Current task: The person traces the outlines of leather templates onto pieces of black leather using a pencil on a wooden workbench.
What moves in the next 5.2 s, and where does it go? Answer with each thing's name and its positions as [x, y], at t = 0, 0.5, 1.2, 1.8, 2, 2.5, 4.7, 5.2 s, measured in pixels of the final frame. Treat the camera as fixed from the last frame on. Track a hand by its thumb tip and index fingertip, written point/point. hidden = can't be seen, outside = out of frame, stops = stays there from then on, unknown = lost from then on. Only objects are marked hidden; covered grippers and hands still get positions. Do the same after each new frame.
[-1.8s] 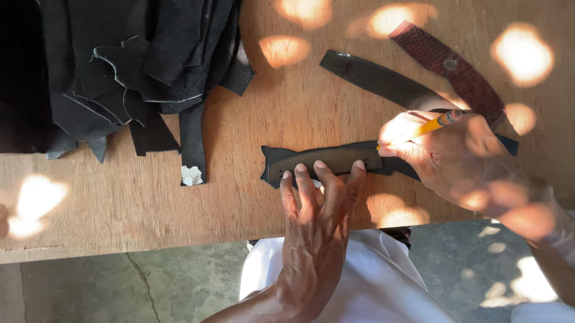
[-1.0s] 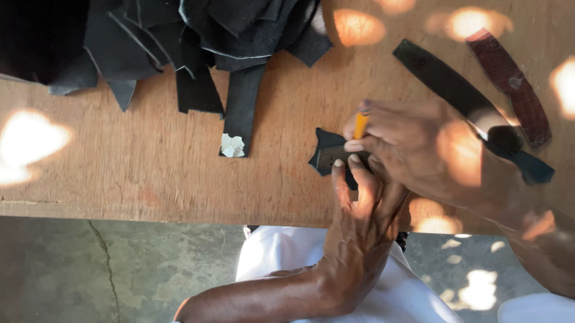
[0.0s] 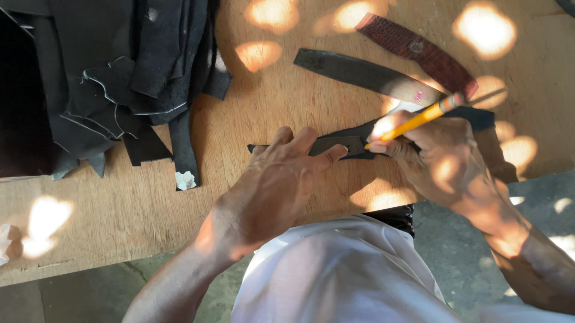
yellow pencil: [415, 122] [398, 182] [335, 188] [423, 167] [422, 168] [333, 191] hidden hidden
short olive-green strap template: [337, 143] [323, 161] [304, 168] [312, 163] [312, 166] [287, 174] [474, 47] [460, 59]
long jagged black leather piece: [370, 133] [387, 133] [371, 146] [368, 142] [368, 142] [354, 150] [364, 149] [300, 162]
left hand: [302, 183]/[343, 143] [312, 160]/[341, 153] [292, 162]/[329, 164] [281, 158]/[340, 152] [272, 163]/[333, 155] [285, 158]/[333, 156] [244, 185]/[241, 154] [177, 186]/[170, 156]
right hand: [377, 136]/[376, 132] [338, 186]/[337, 175] [304, 194]/[299, 183] [376, 171]/[377, 158] [380, 173]/[376, 159] [328, 197]/[303, 188] [495, 66]/[494, 62] [481, 73]/[480, 70]

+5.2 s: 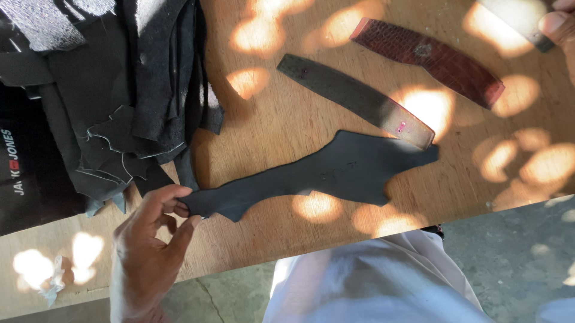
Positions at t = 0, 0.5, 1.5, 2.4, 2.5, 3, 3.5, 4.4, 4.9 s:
yellow pencil: hidden [525, 110] [398, 136] [380, 135] [403, 85] [490, 47] [476, 40] [382, 133] [422, 146]
short olive-green strap template: [516, 20] [408, 114] [358, 175] [351, 176] [352, 139] [401, 64] [386, 74] [345, 166] [348, 172]
long jagged black leather piece: [319, 173] [307, 176] [293, 184] [285, 189] [295, 185] [285, 189] [289, 186] [282, 179] [286, 182]
left hand: [199, 215]/[189, 190] [186, 211]/[176, 181] [187, 223]/[174, 185] [329, 241]/[336, 218] [328, 240]/[335, 218] [347, 236]/[331, 191] [379, 258]/[390, 216] [357, 244]/[323, 198] [360, 244]/[329, 201]
right hand: [548, 32]/[547, 28] [495, 74]/[494, 65] [396, 158]/[392, 129] [391, 149]/[384, 135] [409, 126]/[397, 113] [462, 69]/[463, 82] [449, 82]/[445, 72] [372, 147]/[382, 141] [410, 166]/[413, 144]

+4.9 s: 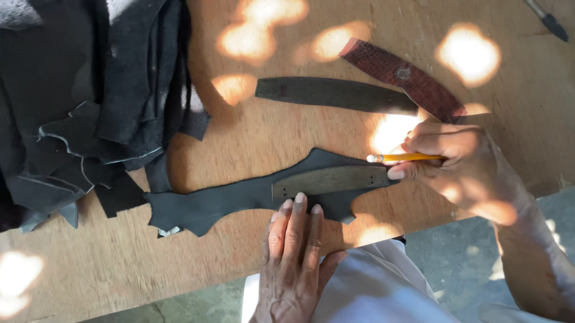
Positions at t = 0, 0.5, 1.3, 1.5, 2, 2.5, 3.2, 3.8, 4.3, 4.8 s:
yellow pencil: [406, 158] [406, 157] [427, 152] [427, 153] [407, 153] [394, 160] [317, 142] [280, 151] [291, 133] [390, 113]
short olive-green strap template: [334, 180] [333, 181] [337, 178] [338, 178] [332, 176] [333, 181] [290, 177] [297, 178] [304, 175] [332, 172]
left hand: [342, 252]/[315, 209] [342, 252]/[313, 210] [342, 256]/[316, 208] [343, 256]/[317, 207] [348, 251]/[319, 200] [372, 245]/[344, 197] [347, 227]/[349, 190] [349, 232]/[356, 191] [350, 232]/[358, 184] [368, 247]/[358, 176]
right hand: [394, 177]/[397, 156] [391, 175]/[399, 148] [401, 171]/[400, 151] [403, 171]/[401, 151] [404, 178]/[405, 156] [395, 183]/[397, 153] [294, 179]/[293, 173] [275, 179]/[270, 170] [279, 167]/[276, 160] [375, 142]/[365, 136]

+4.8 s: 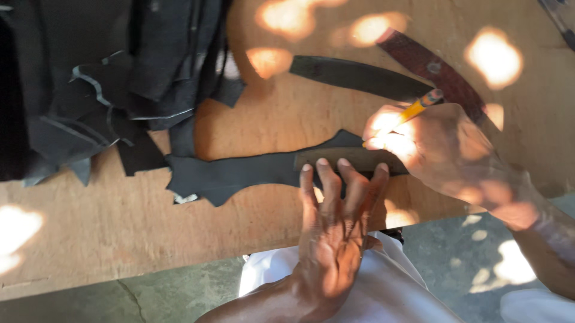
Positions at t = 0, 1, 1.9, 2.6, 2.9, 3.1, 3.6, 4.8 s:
yellow pencil: [413, 110] [336, 131] [493, 160] [391, 195] [356, 194] [458, 201] [494, 204] [544, 112]
short olive-green strap template: [350, 161] [310, 161] [394, 162] [361, 158] [359, 161] [359, 163] [378, 165] [367, 163]
long jagged black leather piece: [287, 169] [285, 169] [289, 171] [305, 172] [292, 177] [309, 178] [323, 176] [318, 175]
left hand: [376, 237]/[379, 165] [376, 242]/[375, 173] [352, 188]/[403, 161] [344, 156]/[374, 146] [347, 153]/[382, 149] [347, 155]/[394, 153] [377, 157]/[403, 152] [345, 166]/[374, 149]
right hand: [394, 136]/[384, 130] [331, 152]/[333, 149] [465, 160]/[451, 162] [348, 193]/[349, 181] [335, 196]/[333, 185] [421, 199]/[417, 187] [474, 201]/[450, 188] [475, 125]/[477, 110]

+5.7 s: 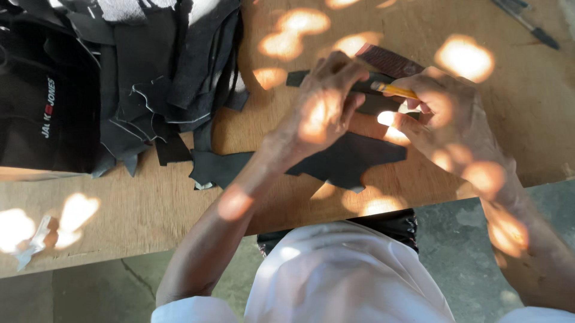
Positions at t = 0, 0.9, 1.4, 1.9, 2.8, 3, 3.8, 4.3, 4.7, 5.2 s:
yellow pencil: [400, 92] [469, 29] outside outside [216, 14] [210, 5] outside [485, 39] [458, 56] [501, 48]
long dark green strap template: [367, 83] [367, 83] [367, 83] [367, 83] [367, 83] [367, 83] [367, 83] [367, 83] [367, 83] [367, 71]
red crocodile-pattern template: [394, 62] [394, 62] [394, 62] [394, 62] [394, 62] [394, 62] [394, 62] [394, 62] [429, 54] [450, 42]
long jagged black leather piece: [319, 163] [331, 82] [358, 48] [349, 37] [214, 42] [210, 53] hidden hidden hidden hidden
black leather piece with one straight edge: hidden hidden hidden hidden hidden hidden [363, 67] [376, 144] [371, 155] [371, 155]
left hand: [360, 103]/[363, 78] [230, 115]/[232, 90] [264, 70]/[266, 51] [248, 47]/[236, 26] [285, 74]/[287, 65] [280, 76]/[283, 64] [282, 67]/[277, 26] [295, 155]/[296, 128] [301, 116]/[298, 84] [321, 92]/[308, 75]
right hand: [397, 113]/[395, 91] [446, 67]/[442, 53] [460, 29]/[460, 15] [379, 13]/[374, 3] [248, 8]/outside outside [406, 24]/[403, 21] [480, 61]/[486, 46] [451, 94]/[479, 64] [477, 83]/[506, 73]

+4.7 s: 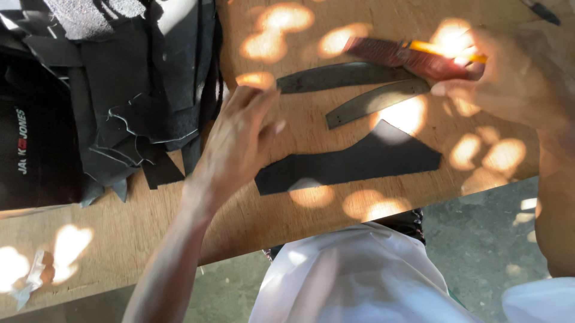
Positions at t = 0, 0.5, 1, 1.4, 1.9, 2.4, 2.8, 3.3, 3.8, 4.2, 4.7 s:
yellow pencil: [444, 51] [490, 39] [409, 154] [421, 145] [433, 145] [424, 160] [482, 91] [437, 159] [413, 152] [412, 145] [416, 140]
long dark green strap template: [343, 75] [348, 73] [337, 80] [337, 80] [337, 80] [344, 84] [399, 112] [346, 190] [334, 190] [330, 187] [338, 187]
red crocodile-pattern template: [411, 56] [435, 37] [362, 167] [347, 169] [343, 168] [355, 160] [405, 87] [400, 85] stops
black leather piece with one straight edge: [352, 164] [352, 164] [352, 164] [339, 177] [338, 177] [343, 170] stops
left hand: [279, 129]/[273, 95] [300, 98]/[286, 81] [239, 152]/[238, 141] [277, 187]/[274, 164] [286, 184]/[275, 159] [296, 111]/[285, 86] [271, 113]/[271, 98] [276, 176]/[277, 155] [257, 202]/[254, 182] [246, 202]/[242, 187] [237, 204]/[242, 193]
right hand: [438, 93]/[467, 59] [465, 77]/[496, 65] [420, 187]/[410, 151] [421, 164]/[413, 140] [429, 164]/[416, 144] [422, 177]/[425, 154] [471, 116]/[473, 116] [430, 193]/[434, 160] [402, 180]/[399, 148] [403, 172]/[404, 149] [408, 167]/[414, 154]

